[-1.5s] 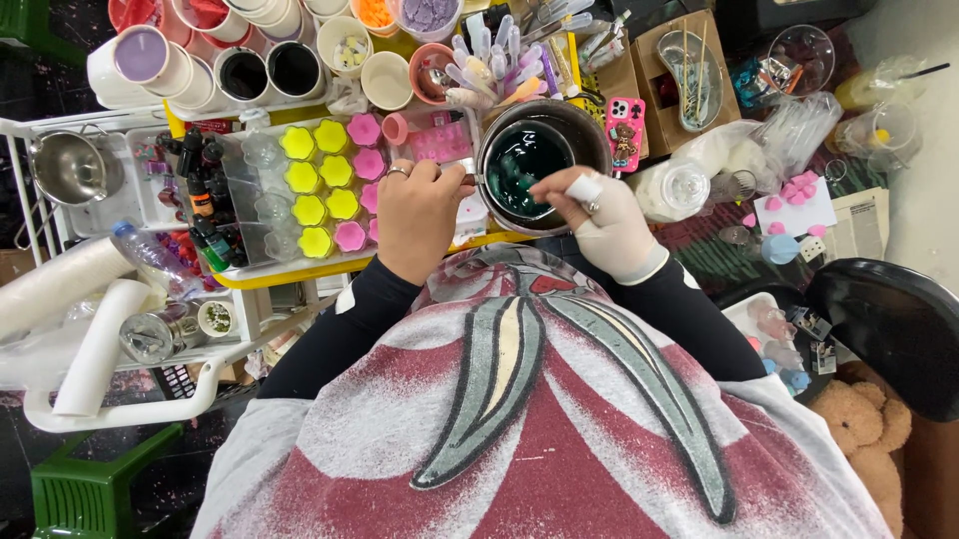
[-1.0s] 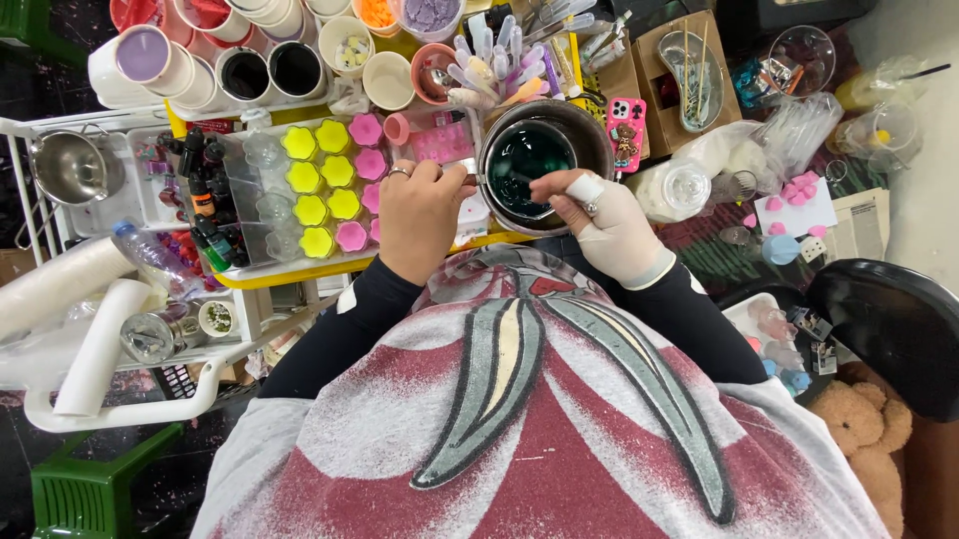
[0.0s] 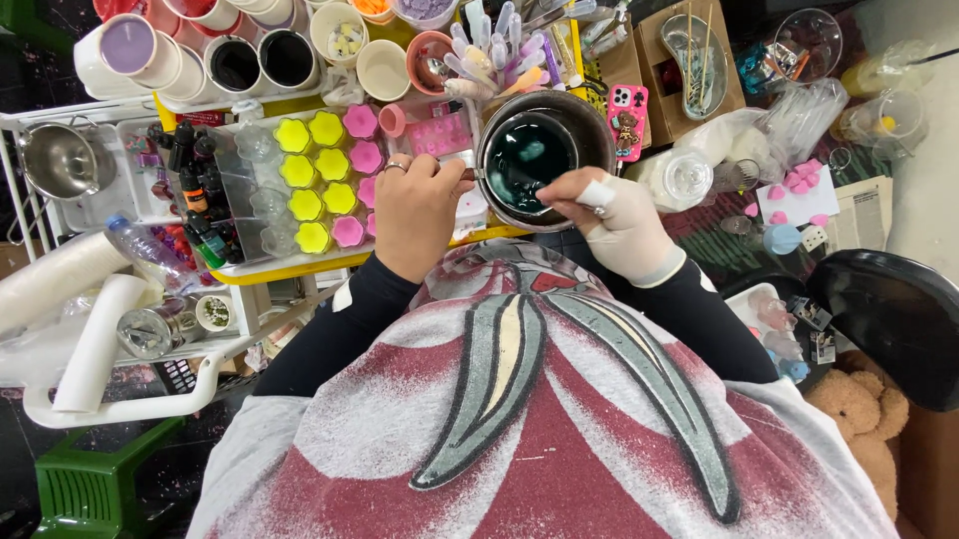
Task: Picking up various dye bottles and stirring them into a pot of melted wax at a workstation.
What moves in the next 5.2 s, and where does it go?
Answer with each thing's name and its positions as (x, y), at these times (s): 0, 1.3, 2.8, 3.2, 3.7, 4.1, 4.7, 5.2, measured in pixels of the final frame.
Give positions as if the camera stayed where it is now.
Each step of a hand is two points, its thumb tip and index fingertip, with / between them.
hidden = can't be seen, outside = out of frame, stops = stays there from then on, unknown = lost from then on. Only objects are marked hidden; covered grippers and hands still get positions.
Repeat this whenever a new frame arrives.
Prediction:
long metal stirring spoon: (566, 198) (588, 167) (577, 178) (594, 173) (600, 169) (595, 158) (597, 167) (586, 151)
right hand: (563, 199)/(554, 186) (595, 172)/(580, 167) (579, 182)/(564, 178) (597, 178)/(581, 172) (599, 168)/(585, 164) (600, 155)/(588, 151) (595, 159)/(584, 155) (588, 156)/(576, 149)

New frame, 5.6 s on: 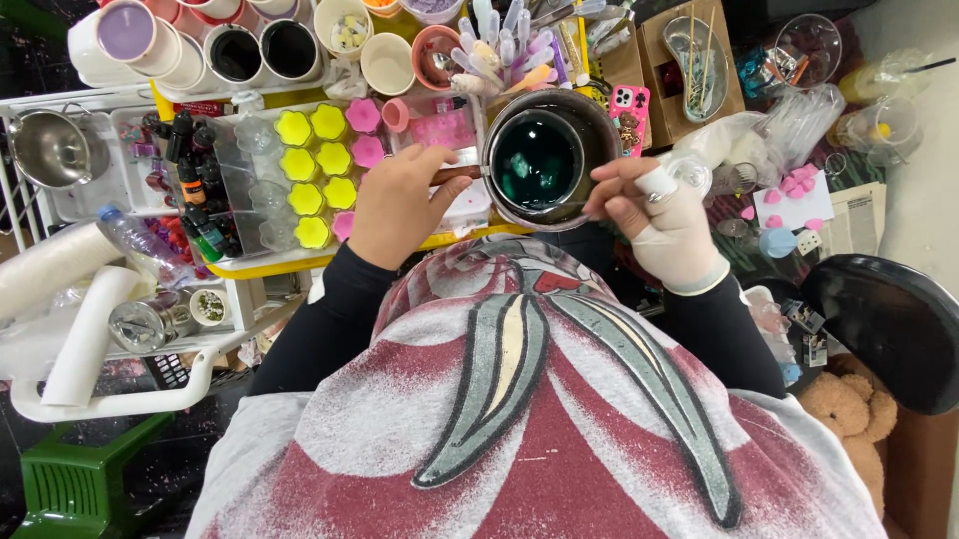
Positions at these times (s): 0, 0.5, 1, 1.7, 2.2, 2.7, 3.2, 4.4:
long metal stirring spoon: (602, 186) (602, 169) (612, 162) (646, 180) (632, 189) (651, 182) (650, 173) (684, 179)
left hand: (467, 183)/(450, 163) (444, 171)/(444, 162) (442, 162)/(451, 166) stops
right hand: (609, 199)/(599, 180) (623, 172)/(612, 173) (678, 152)/(657, 146) (693, 166)/(687, 156) (668, 188)/(674, 171) (702, 168)/(709, 165) (703, 148)/(705, 140) (741, 153)/(741, 153)

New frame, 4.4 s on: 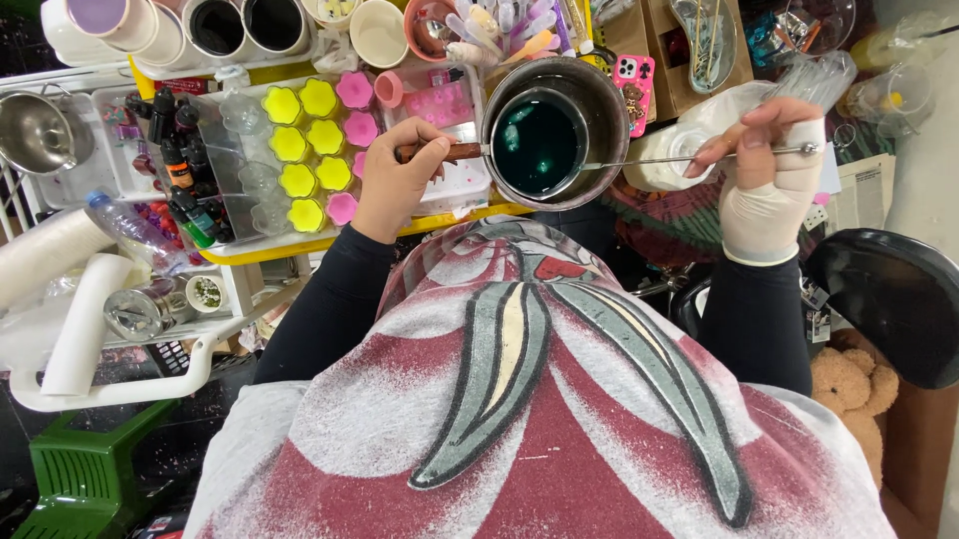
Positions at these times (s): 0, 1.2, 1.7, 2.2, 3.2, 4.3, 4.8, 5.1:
long metal stirring spoon: (692, 159) (633, 137) (617, 143) (575, 157) (590, 149) (605, 166) (602, 156) (577, 149)
right hand: (754, 130)/(754, 131) (638, 130)/(631, 126) (621, 141)/(614, 139) (576, 178)/(569, 174) (595, 157)/(587, 158) (603, 165)/(594, 159) (599, 160)/(589, 151) (571, 155)/(565, 146)

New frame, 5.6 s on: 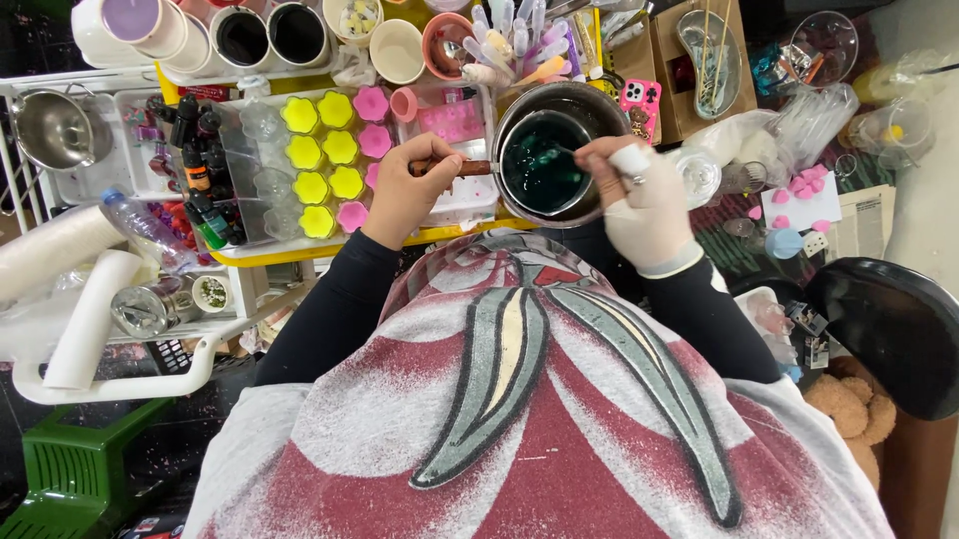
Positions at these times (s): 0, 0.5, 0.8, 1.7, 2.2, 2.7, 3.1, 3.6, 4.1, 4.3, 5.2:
long metal stirring spoon: (590, 162) (589, 172) (569, 189) (582, 190) (570, 188) (601, 181) (595, 163) (607, 168) (606, 162) (586, 198) (600, 177)
right hand: (589, 163)/(583, 159) (584, 166)/(579, 162) (573, 186)/(566, 179) (581, 184)/(569, 174) (567, 184)/(556, 176) (594, 191)/(597, 167) (603, 172)/(597, 172) (613, 171)/(605, 171) (610, 168)/(602, 171) (593, 189)/(583, 192) (604, 174)/(591, 170)

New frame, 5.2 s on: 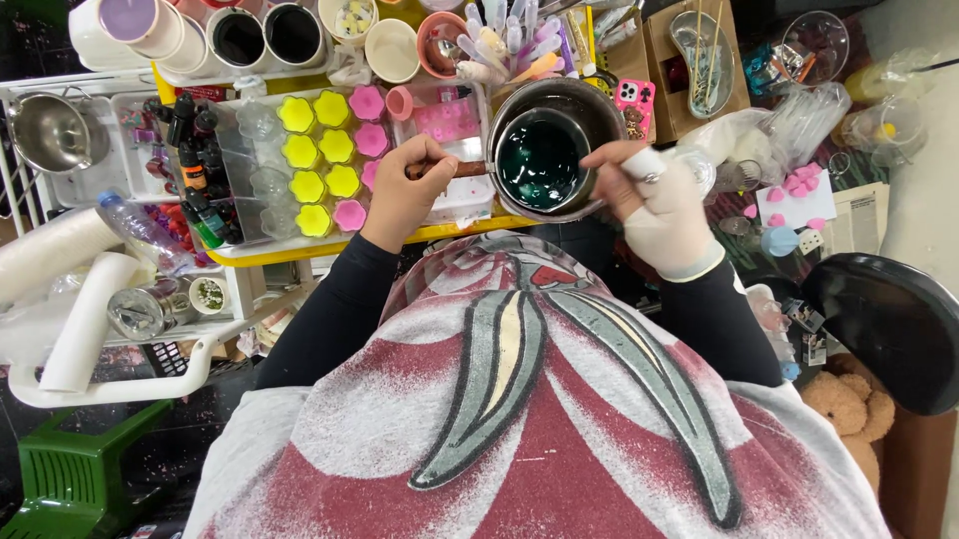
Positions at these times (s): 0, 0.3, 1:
long metal stirring spoon: (596, 175) (585, 158) (600, 180)

